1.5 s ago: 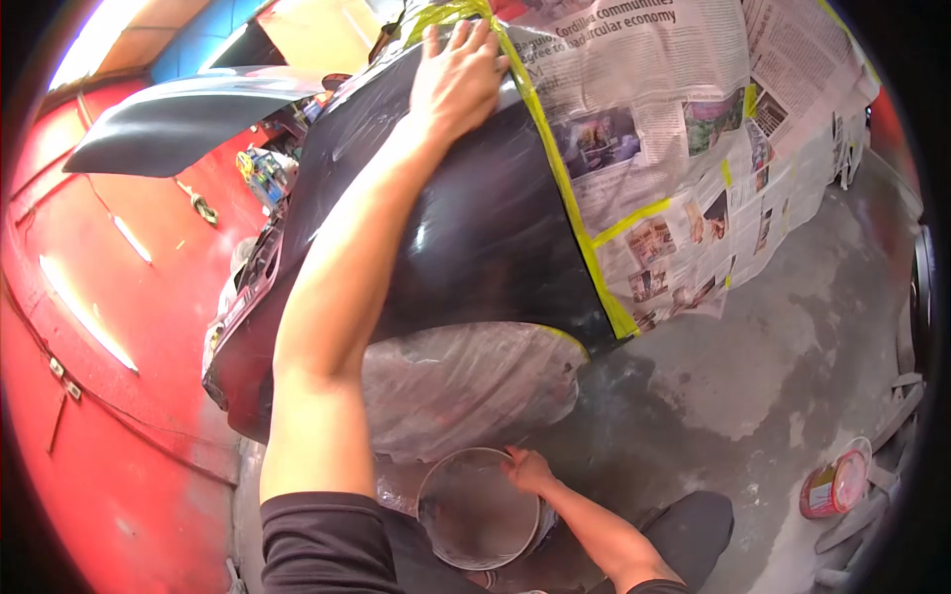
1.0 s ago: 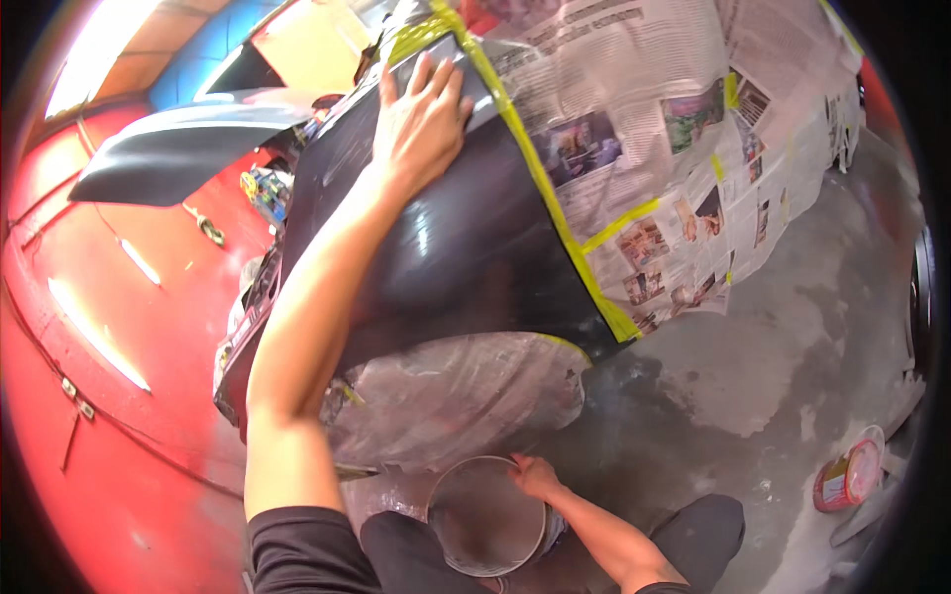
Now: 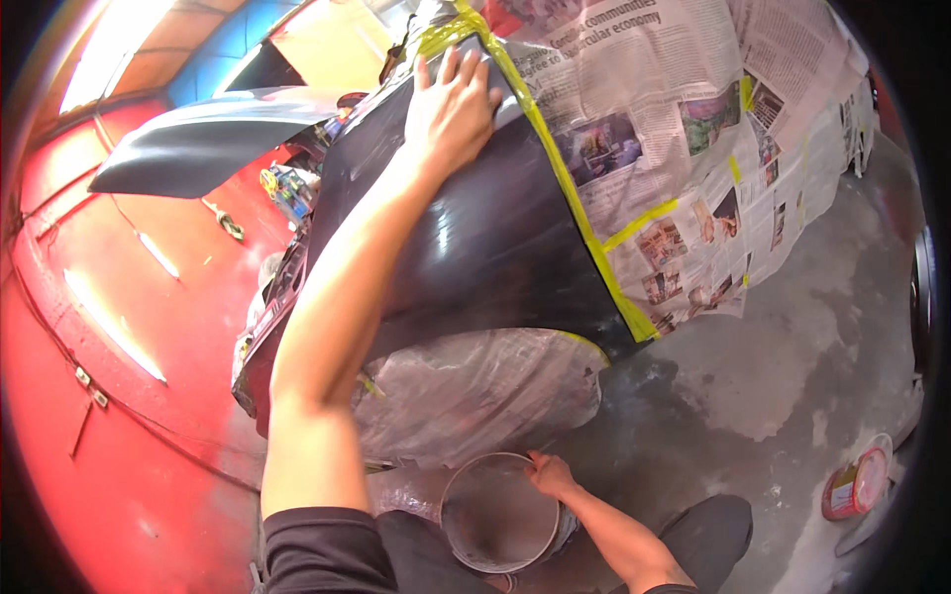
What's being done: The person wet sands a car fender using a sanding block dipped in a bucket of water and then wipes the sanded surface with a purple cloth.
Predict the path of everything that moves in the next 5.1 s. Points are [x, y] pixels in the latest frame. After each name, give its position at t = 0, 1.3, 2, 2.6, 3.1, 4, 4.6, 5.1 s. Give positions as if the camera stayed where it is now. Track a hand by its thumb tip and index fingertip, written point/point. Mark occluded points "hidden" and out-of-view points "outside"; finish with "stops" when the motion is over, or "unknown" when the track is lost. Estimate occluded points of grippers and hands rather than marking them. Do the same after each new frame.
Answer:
gray-green sanding block: [450, 65] [356, 185] [352, 211] [349, 234] [417, 177] [401, 263] [393, 322] [456, 331]
left hand: [494, 95]/[481, 62] [392, 191]/[374, 156] [392, 221]/[364, 187] [406, 244]/[382, 203] [456, 204]/[445, 161] [494, 93]/[474, 56] [358, 316]/[389, 303] [424, 325]/[438, 322]
right hand: [526, 468]/[530, 452] [539, 464]/[541, 450] [545, 460]/[543, 444] [540, 465]/[544, 453] [537, 467]/[542, 456] [524, 472]/[525, 455] [486, 417]/[497, 377] [444, 329]/[441, 304]

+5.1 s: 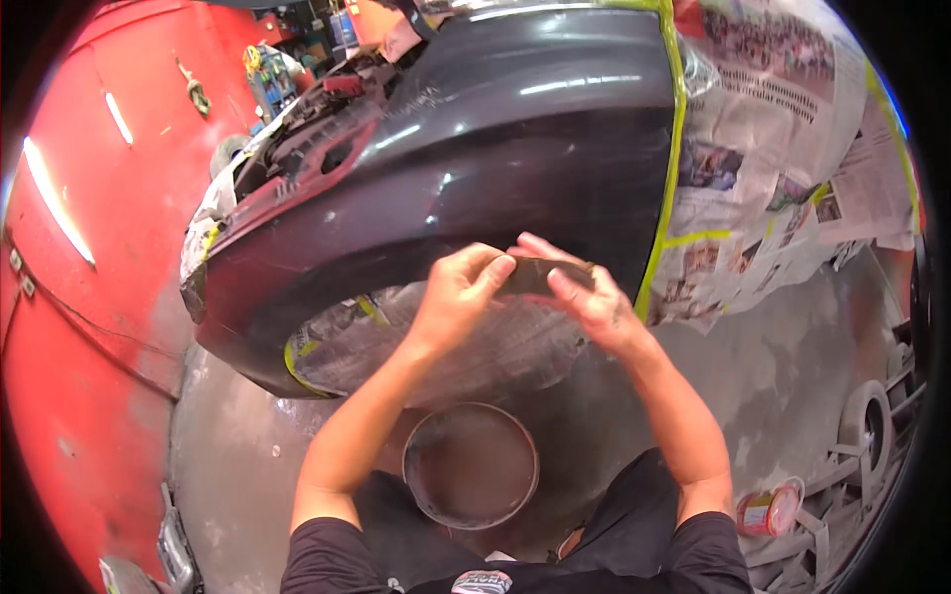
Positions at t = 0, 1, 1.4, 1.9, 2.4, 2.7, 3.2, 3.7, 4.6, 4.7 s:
gray-green sanding block: [541, 276] [502, 15] [474, 24] [535, 3] [547, 10] [554, 14] [565, 22] [607, 96] [493, 220] [428, 231]
left hand: [505, 259]/[509, 259] [308, 173]/[307, 175] [290, 209]/[284, 194] [468, 422]/[478, 402] [483, 424]/[491, 408] [483, 412]/[492, 396] [446, 423]/[453, 409] [466, 451]/[474, 433] [450, 473]/[460, 456] [469, 478]/[478, 460]
right hand: [552, 273]/[525, 241] [496, 24]/[500, 15] [465, 34]/[462, 24] [513, 11]/[517, 5] [456, 35]/[470, 28] [458, 30]/[467, 23] [549, 40]/[559, 30] [598, 115]/[582, 71] [504, 234]/[459, 193] [441, 246]/[392, 211]

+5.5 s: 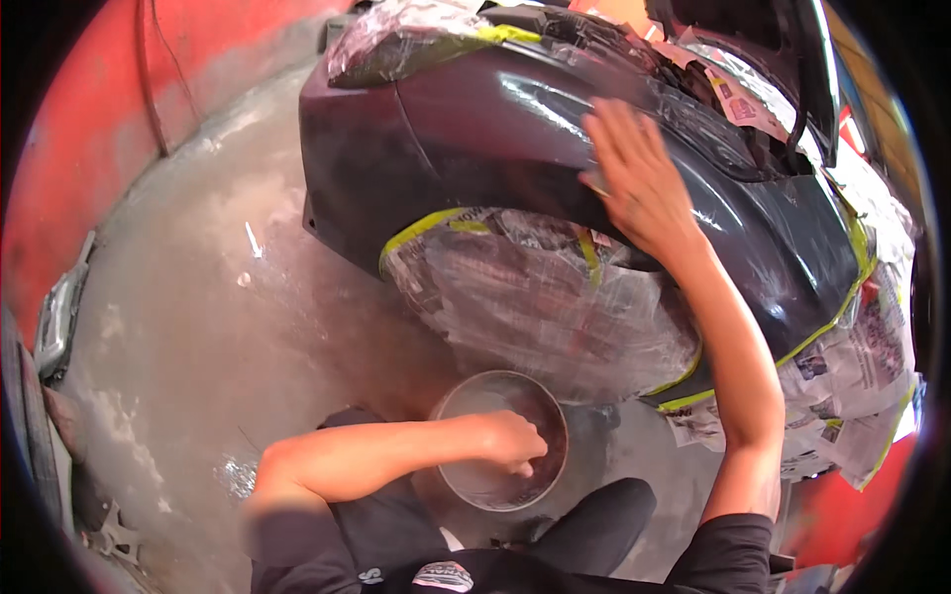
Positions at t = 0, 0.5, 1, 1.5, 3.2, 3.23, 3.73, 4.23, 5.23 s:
gray-green sanding block: [612, 151] [551, 131] [558, 160] [522, 173] [402, 130] [400, 127] [356, 175] [337, 210] [362, 219]
left hand: [527, 471]/[533, 452] [505, 479]/[509, 457] [497, 479]/[502, 452] [505, 486]/[508, 459] [391, 119]/[367, 100] [394, 118]/[372, 97] [382, 160]/[352, 157] [348, 194]/[349, 196] [351, 205]/[336, 203]
right hand: [587, 177]/[584, 119] [547, 156]/[537, 106] [533, 195]/[529, 141] [517, 181]/[491, 143] [698, 249]/[691, 206] [698, 247]/[691, 204] [696, 240]/[689, 198] [695, 239]/[689, 196] [706, 246]/[705, 204]

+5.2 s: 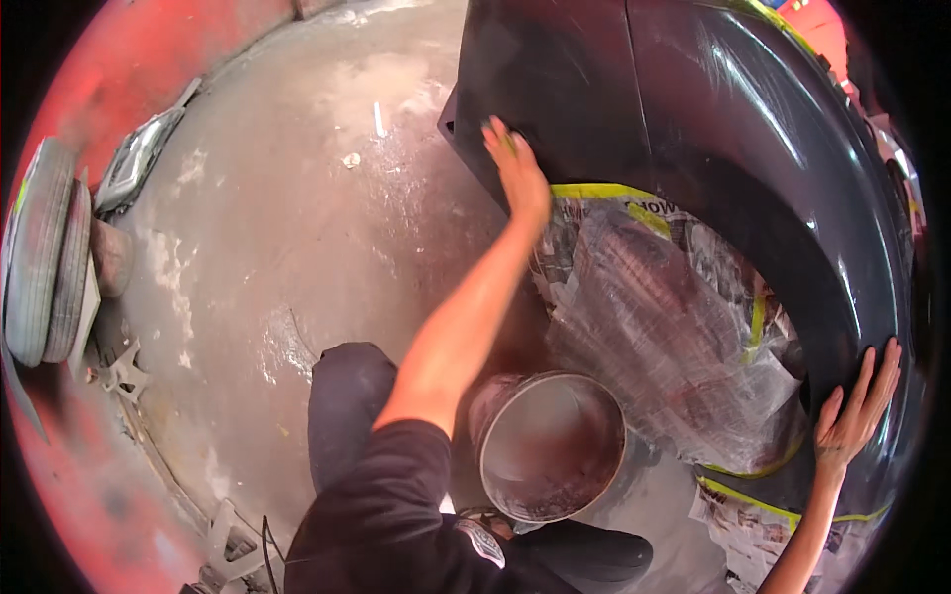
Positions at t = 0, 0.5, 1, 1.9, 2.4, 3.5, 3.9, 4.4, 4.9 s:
gray-green sanding block: [505, 141] [463, 43] [490, 12] [587, 68] [519, 94] [499, 153] [534, 171] [488, 150] [562, 128]
left hand: [498, 121]/[479, 112] [501, 40]/[491, 34] [515, 7]/outside [593, 71]/[574, 24] [535, 99]/[505, 74] [497, 138]/[477, 127] [529, 160]/[514, 153] [516, 142]/[492, 136] [588, 133]/[550, 95]

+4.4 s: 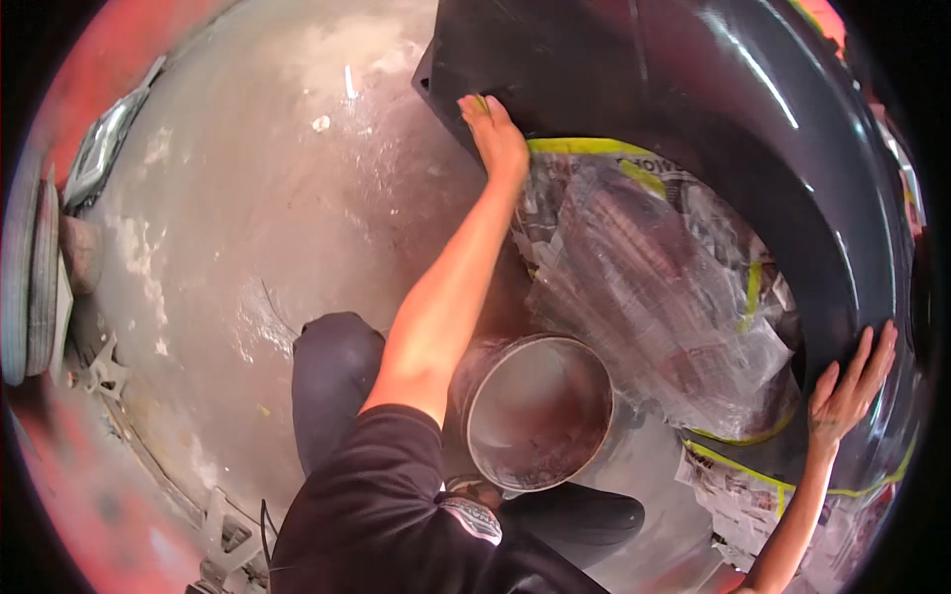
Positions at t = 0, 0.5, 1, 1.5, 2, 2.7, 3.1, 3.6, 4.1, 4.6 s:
gray-green sanding block: [481, 108] [565, 88] [596, 38] outside outside outside [447, 35] [522, 211] [586, 458] hidden
left hand: [512, 100]/[485, 94] [592, 94]/[553, 53] [609, 56]/[590, 2] outside outside outside [463, 29]/[451, 28] [423, 88]/[423, 89] [598, 458]/[598, 445] [496, 351]/[494, 339]
right hand: [845, 359]/[875, 322] [844, 360]/[870, 322] [844, 363]/[868, 323] [841, 365]/[867, 327] [840, 366]/[866, 327] [839, 359]/[864, 320] [843, 358]/[869, 320] [824, 337]/[857, 296] [610, 514]/[646, 448] [668, 502]/[677, 478]

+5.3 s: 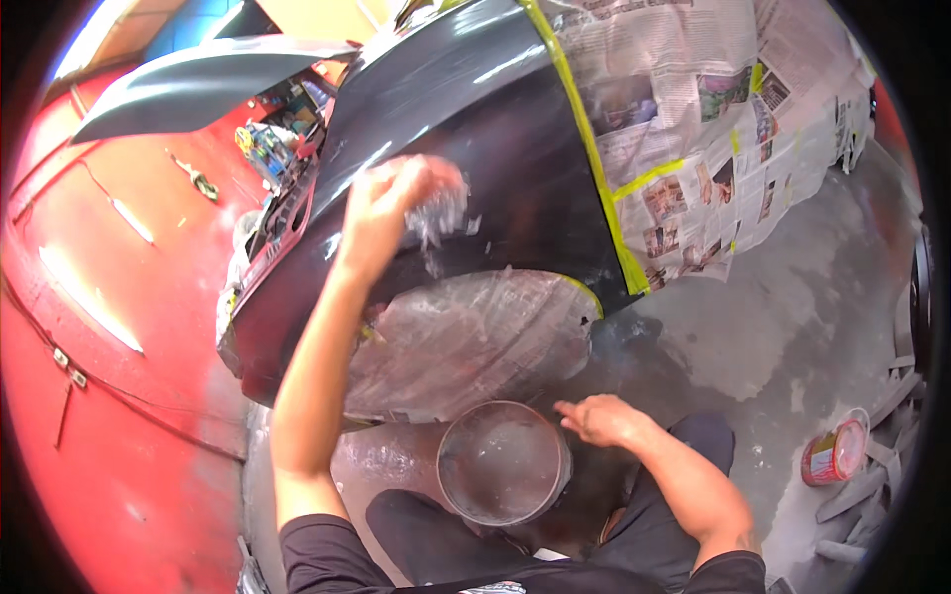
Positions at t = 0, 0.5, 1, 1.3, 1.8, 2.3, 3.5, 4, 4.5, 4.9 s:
gray-green sanding block: hidden hidden hidden hidden hidden hidden [402, 88] [351, 161] [461, 29] [494, 18]
left hand: [436, 178]/[445, 189] [564, 55]/outside [485, 202]/[482, 147] [598, 165]/[599, 112] [360, 320]/[334, 285] [504, 484]/[502, 481] [473, 435]/[463, 434] stops
right hand: [565, 423]/[560, 406] [573, 421]/[568, 406] [573, 435]/[568, 422] [561, 427]/[551, 412] [584, 435]/[565, 420] [528, 471]/[527, 469] [387, 142]/[377, 108] [365, 189]/[346, 161] [432, 80]/[426, 45] [460, 50]/[470, 16]

